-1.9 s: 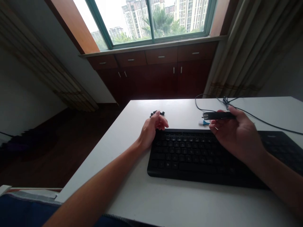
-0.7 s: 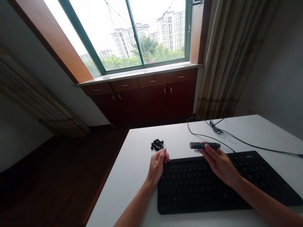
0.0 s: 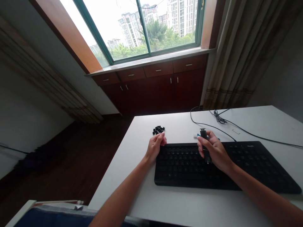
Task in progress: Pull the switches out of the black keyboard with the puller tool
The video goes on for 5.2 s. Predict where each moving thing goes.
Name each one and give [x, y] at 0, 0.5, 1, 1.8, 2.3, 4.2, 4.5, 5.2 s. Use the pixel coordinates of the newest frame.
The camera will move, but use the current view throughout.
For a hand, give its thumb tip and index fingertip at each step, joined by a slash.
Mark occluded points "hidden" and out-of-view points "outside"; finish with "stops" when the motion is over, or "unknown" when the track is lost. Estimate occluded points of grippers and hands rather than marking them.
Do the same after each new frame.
black keycap and switch puller tool: [205, 146] [204, 144] [199, 141] [202, 143] [208, 139] [181, 147] [190, 156] [175, 124]
left hand: [164, 133]/[166, 144] [158, 134]/[161, 144] [163, 141]/[163, 152] [167, 143]/[166, 156] [166, 143]/[164, 157] [175, 154]/[176, 149] [178, 162]/[180, 152] [153, 136]/[157, 137]
right hand: [199, 138]/[202, 139] [203, 134]/[193, 132] [200, 135]/[193, 135] [196, 138]/[195, 138] [204, 125]/[202, 134] [182, 160]/[182, 156] [181, 166]/[181, 142] [174, 120]/[168, 126]

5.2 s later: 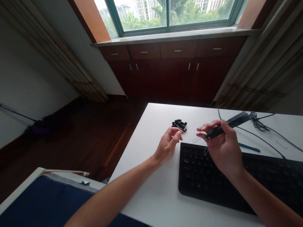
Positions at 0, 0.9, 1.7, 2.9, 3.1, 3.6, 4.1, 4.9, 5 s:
black keycap and switch puller tool: [226, 125] [207, 152] [223, 140] [208, 140] [213, 143] [213, 141] [203, 144] [204, 137] [202, 136]
left hand: [181, 133]/[183, 134] [188, 141]/[190, 147] [186, 140]/[190, 141] [182, 135]/[189, 137] [178, 129]/[190, 134] [176, 129]/[187, 135] stops
right hand: [223, 120]/[213, 126] [195, 150]/[190, 137] [217, 138]/[208, 140] [199, 142]/[197, 144] [203, 140]/[202, 145] [205, 138]/[203, 144] [195, 146]/[193, 150] [195, 138]/[195, 142] [194, 136]/[194, 140]

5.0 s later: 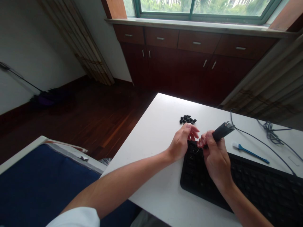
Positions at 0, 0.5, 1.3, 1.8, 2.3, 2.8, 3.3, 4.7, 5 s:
black keycap and switch puller tool: [217, 135] [212, 141] [221, 140] [224, 141] [220, 142] [213, 137] [221, 145] [203, 134] [199, 130]
left hand: [189, 124]/[199, 133] [189, 124]/[199, 133] [194, 127]/[200, 132] [193, 145]/[197, 140] [192, 147]/[197, 141] [192, 147]/[195, 142] [192, 148]/[197, 142] [189, 155]/[184, 151] [194, 135]/[199, 132]
right hand: [209, 134]/[206, 138] [204, 140]/[200, 142] [212, 138]/[209, 142] [215, 139]/[211, 140] [212, 141]/[208, 139] [205, 138]/[201, 138] [211, 144]/[208, 143] [193, 136]/[193, 153] [188, 130]/[191, 144]

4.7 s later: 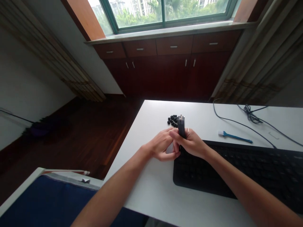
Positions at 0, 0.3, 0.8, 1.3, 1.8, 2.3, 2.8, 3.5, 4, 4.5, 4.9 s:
black keycap and switch puller tool: [182, 131] [179, 128] [180, 134] [184, 135] [202, 122] [204, 117] [203, 117] [203, 117] [199, 117] stops
small black keycap: hidden hidden hidden hidden hidden [178, 134] [165, 119] [167, 120] [168, 122] [169, 121] hidden
left hand: [177, 153]/[173, 150] [173, 133]/[182, 129] [187, 137]/[186, 132] [189, 139]/[188, 135] [174, 130]/[181, 129] [178, 136]/[180, 133] [166, 122]/[166, 119] [166, 124]/[168, 120] [167, 124]/[168, 122] [167, 124]/[169, 120] [171, 128]/[173, 124]
right hand: [172, 135]/[177, 151] [169, 130]/[176, 142] [173, 134]/[178, 143] [175, 133]/[181, 144] [189, 117]/[192, 131] [193, 114]/[198, 127] [192, 115]/[197, 127] [192, 116]/[197, 127] [209, 112]/[193, 119] [205, 112]/[193, 119] [202, 113]/[191, 120]

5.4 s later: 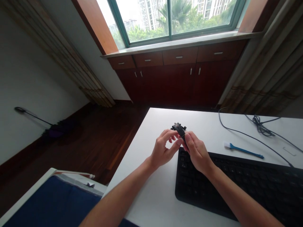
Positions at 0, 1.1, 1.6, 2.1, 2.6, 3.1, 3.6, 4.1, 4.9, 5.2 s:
black keycap and switch puller tool: [183, 134] [182, 136] [183, 136] [182, 135] [182, 135] [182, 135] [182, 135] [189, 129] [198, 128] [202, 130]
right hand: [187, 136]/[179, 139] [186, 136]/[178, 139] [187, 136]/[179, 139] [186, 136]/[179, 139] [185, 136]/[179, 140] [186, 135]/[182, 144] [185, 136]/[183, 145] [193, 129]/[186, 134] [201, 125]/[193, 130] [204, 126]/[197, 131]

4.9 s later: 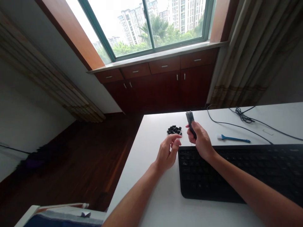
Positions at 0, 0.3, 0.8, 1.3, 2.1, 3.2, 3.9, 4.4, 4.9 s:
black keycap and switch puller tool: [192, 125] [195, 125] [197, 132] [193, 132] [185, 135] [183, 132] [184, 131] stops
left hand: [178, 142]/[182, 138] [178, 140]/[182, 137] [175, 134]/[179, 133] [175, 132]/[180, 135] [177, 132]/[182, 137] [176, 131]/[180, 138] stops
right hand: [193, 121]/[188, 128] [196, 122]/[191, 127] [189, 127]/[190, 131] [185, 127]/[184, 128] [178, 133]/[182, 133] [177, 133]/[182, 143] [181, 131]/[184, 145] [179, 131]/[182, 140] [179, 133]/[184, 142]

